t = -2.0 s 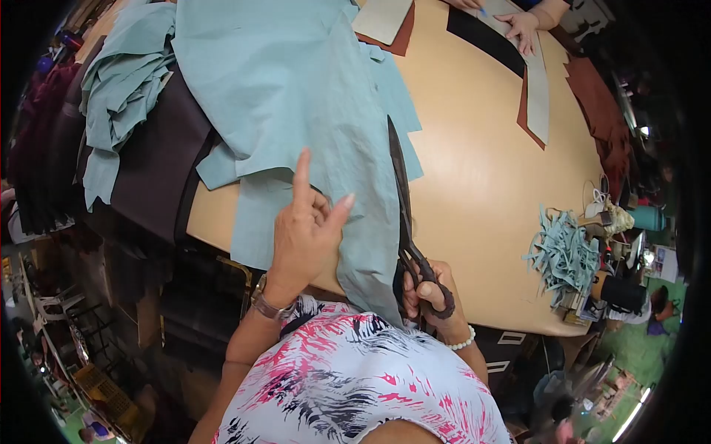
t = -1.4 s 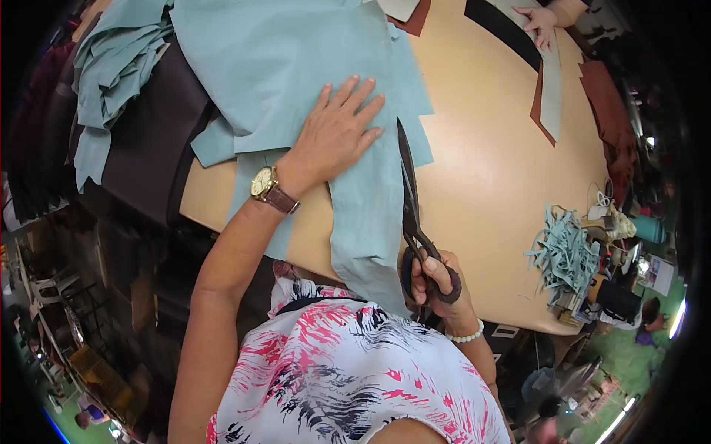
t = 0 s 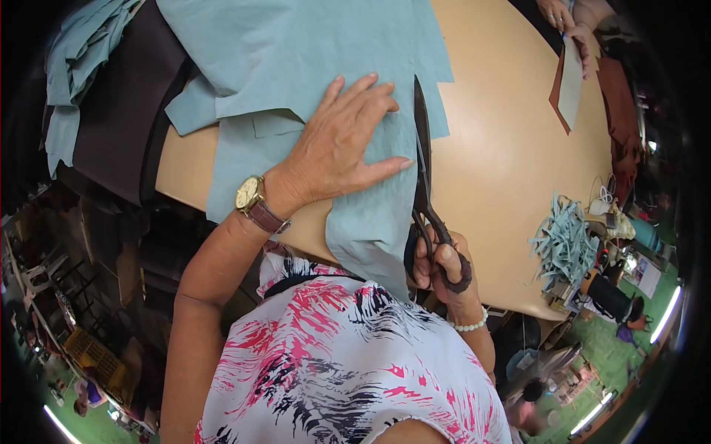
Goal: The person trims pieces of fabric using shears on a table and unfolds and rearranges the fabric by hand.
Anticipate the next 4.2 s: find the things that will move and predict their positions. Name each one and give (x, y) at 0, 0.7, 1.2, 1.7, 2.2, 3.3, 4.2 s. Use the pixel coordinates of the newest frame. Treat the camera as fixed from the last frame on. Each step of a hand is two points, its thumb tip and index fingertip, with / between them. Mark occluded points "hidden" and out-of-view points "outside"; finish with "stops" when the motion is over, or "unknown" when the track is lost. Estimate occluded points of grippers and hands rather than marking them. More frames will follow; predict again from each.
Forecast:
large black shears: (422, 200) (420, 194) (426, 196) (432, 194) (431, 191) (425, 210) (432, 186)
large light teal fabric piece: (311, 72) (324, 71) (319, 45) (320, 37) (321, 54) (333, 55) (335, 57)
left hand: (394, 162)/(394, 100) (393, 174)/(395, 131) (396, 136)/(398, 128) (398, 148)/(401, 140) (394, 171)/(404, 162) (396, 176)/(403, 172) (394, 195)/(402, 191)
right hand: (439, 247)/(422, 256) (417, 244)/(417, 260) (420, 244)/(420, 265) (442, 243)/(427, 259) (443, 236)/(430, 256) (420, 246)/(415, 265) (433, 220)/(418, 247)

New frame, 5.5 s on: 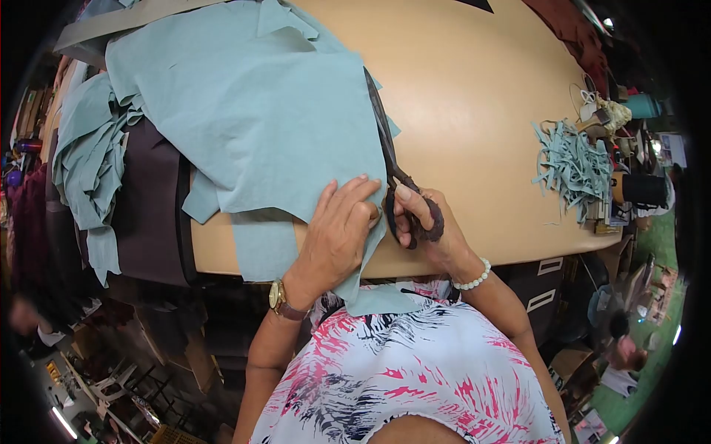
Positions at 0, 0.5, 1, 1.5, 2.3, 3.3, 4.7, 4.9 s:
large black shears: (392, 169) (395, 173) (395, 176) (394, 163) (389, 148) (401, 148) (398, 167) (399, 167)
large light teal fabric piece: (272, 131) (278, 132) (276, 132) (275, 132) (253, 116) (256, 100) (270, 134) (273, 137)
right hand: (396, 187)/(397, 213) (395, 192)/(398, 216) (393, 194)/(397, 217) (400, 183)/(402, 210) (407, 182)/(406, 207) (429, 244)/(421, 227) (410, 261)/(405, 233) (416, 265)/(406, 235)

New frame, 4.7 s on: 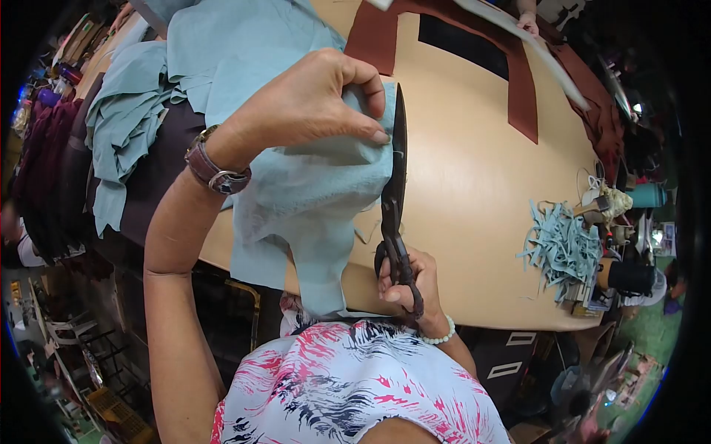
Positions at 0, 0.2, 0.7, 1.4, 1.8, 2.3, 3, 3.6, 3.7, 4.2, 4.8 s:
large black shears: (391, 216) (392, 216) (391, 217) (392, 221) (388, 216) (384, 214) (387, 213) (389, 214) (388, 214) (476, 160) (472, 160)
large light teal fabric piece: (294, 161) (296, 164) (300, 167) (306, 163) (304, 165) (302, 168) (311, 172) (315, 176) (314, 176) (270, 138) (267, 146)
thin teal fabric strip: (364, 238) (364, 238) (364, 238) (364, 238) (364, 238) (364, 238) (364, 238) (364, 238) (364, 238) (364, 238) (386, 206)
left hand: (379, 138)/(369, 116) (377, 140)/(367, 119) (377, 145)/(366, 124) (382, 144)/(369, 123) (380, 140)/(366, 122) (377, 141)/(363, 123) (381, 157)/(370, 137) (380, 160)/(371, 142) (378, 160)/(371, 144) (349, 210)/(356, 205) (348, 226)/(360, 220)
right hand: (380, 297)/(384, 274) (384, 301)/(384, 276) (383, 300)/(384, 273) (378, 298)/(389, 282) (372, 293)/(389, 287) (369, 292)/(388, 287) (372, 290)/(388, 282) (372, 284)/(394, 285) (374, 283)/(395, 285) (469, 201)/(482, 201) (409, 224)/(410, 214)

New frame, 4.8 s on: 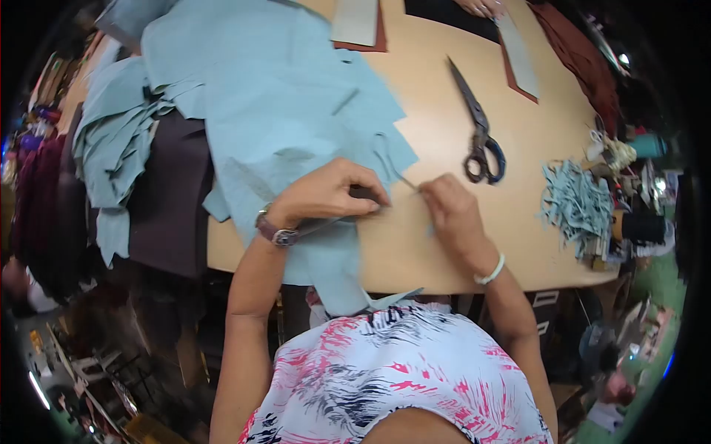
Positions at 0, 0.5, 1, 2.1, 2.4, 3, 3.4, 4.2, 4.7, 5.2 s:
large black shears: (480, 125) (480, 125) (480, 125) (480, 125) (480, 125) (480, 125) (480, 125) (484, 150) (482, 257) (468, 262)
large light teal fabric piece: (272, 139) (294, 118) (283, 153) (262, 108) (24, 217) (318, 141) (317, 147) (325, 165) (335, 164) (340, 173)
thin teal fabric strip: (409, 183) (592, 170) hidden hidden hidden hidden hidden hidden hidden hidden
left hand: (372, 209)/(383, 201) (381, 212)/(382, 206) (295, 123)/(303, 106) (180, 97)/(189, 97) unknown
right hand: (430, 198)/(430, 188) (607, 170)/(607, 165) (499, 131)/(495, 112) (331, 181)/(342, 175) (84, 361)/(93, 335) (440, 165)/(448, 175) (435, 184)/(445, 188) (485, 189)/(492, 180) (480, 304)/(493, 302) (462, 313)/(477, 309)

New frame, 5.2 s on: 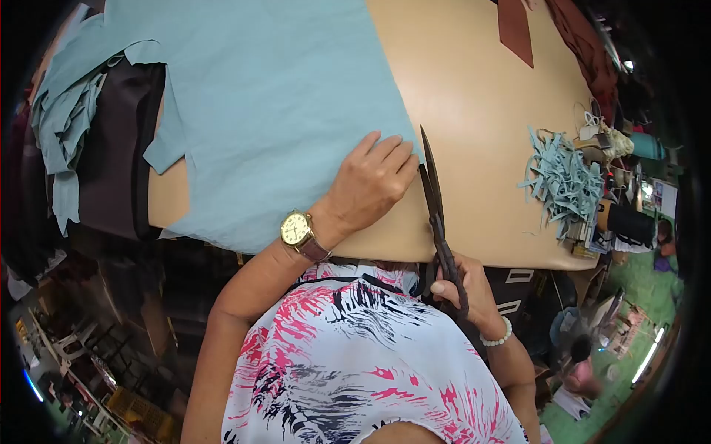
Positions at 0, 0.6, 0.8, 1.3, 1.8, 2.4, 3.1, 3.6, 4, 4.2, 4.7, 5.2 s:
large light teal fabric piece: (283, 111) (285, 114) (284, 114) (288, 116) (289, 117) (287, 123) (292, 129) (292, 131) (291, 137) (290, 142) stops
left hand: (402, 172)/(412, 159) (404, 171)/(413, 158) (403, 172)/(414, 157) (403, 170)/(412, 155) (400, 178)/(409, 162) (398, 185)/(408, 169) (399, 190)/(409, 175) (395, 181)/(408, 160) (393, 190)/(409, 169) (392, 196)/(409, 174) (397, 194)/(406, 177) (397, 196)/(403, 182)
right hand: (426, 287)/(445, 284) (424, 282)/(444, 280) (426, 280)/(446, 281) (428, 279)/(448, 285) (429, 278)/(444, 277) (423, 274)/(438, 274) (422, 282)/(438, 281) (419, 281)/(435, 286) (422, 277)/(437, 276) (420, 275)/(435, 273) (424, 294)/(436, 286) (425, 288)/(431, 286)

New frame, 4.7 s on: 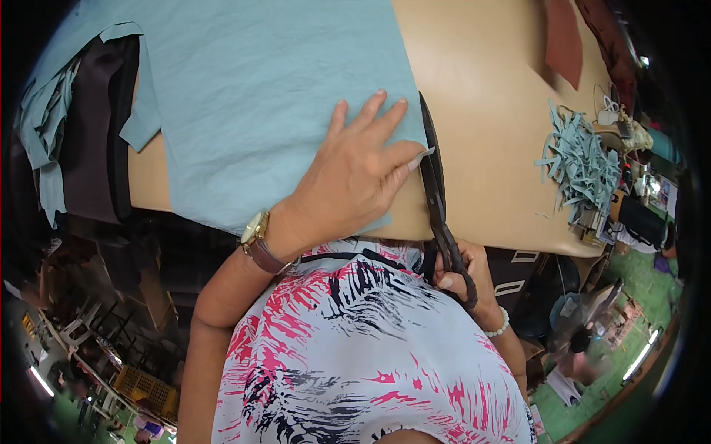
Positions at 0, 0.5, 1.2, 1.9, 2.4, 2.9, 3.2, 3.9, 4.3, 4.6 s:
large black shears: (437, 211) (433, 208) (430, 204) (429, 207) (427, 212) (427, 193) (425, 194) (426, 203) (427, 197) (425, 182)
large light teal fabric piece: (278, 105) (278, 108) hidden hidden hidden (279, 120) (277, 124) stops
right hand: (429, 281)/(442, 271) (430, 275)/(437, 270) (425, 273)/(434, 267) (422, 274)/(433, 268) (416, 273)/(431, 273) (424, 255)/(431, 256) (423, 252)/(428, 254) (417, 256)/(428, 260) (421, 259)/(428, 259) (425, 233)/(424, 237)

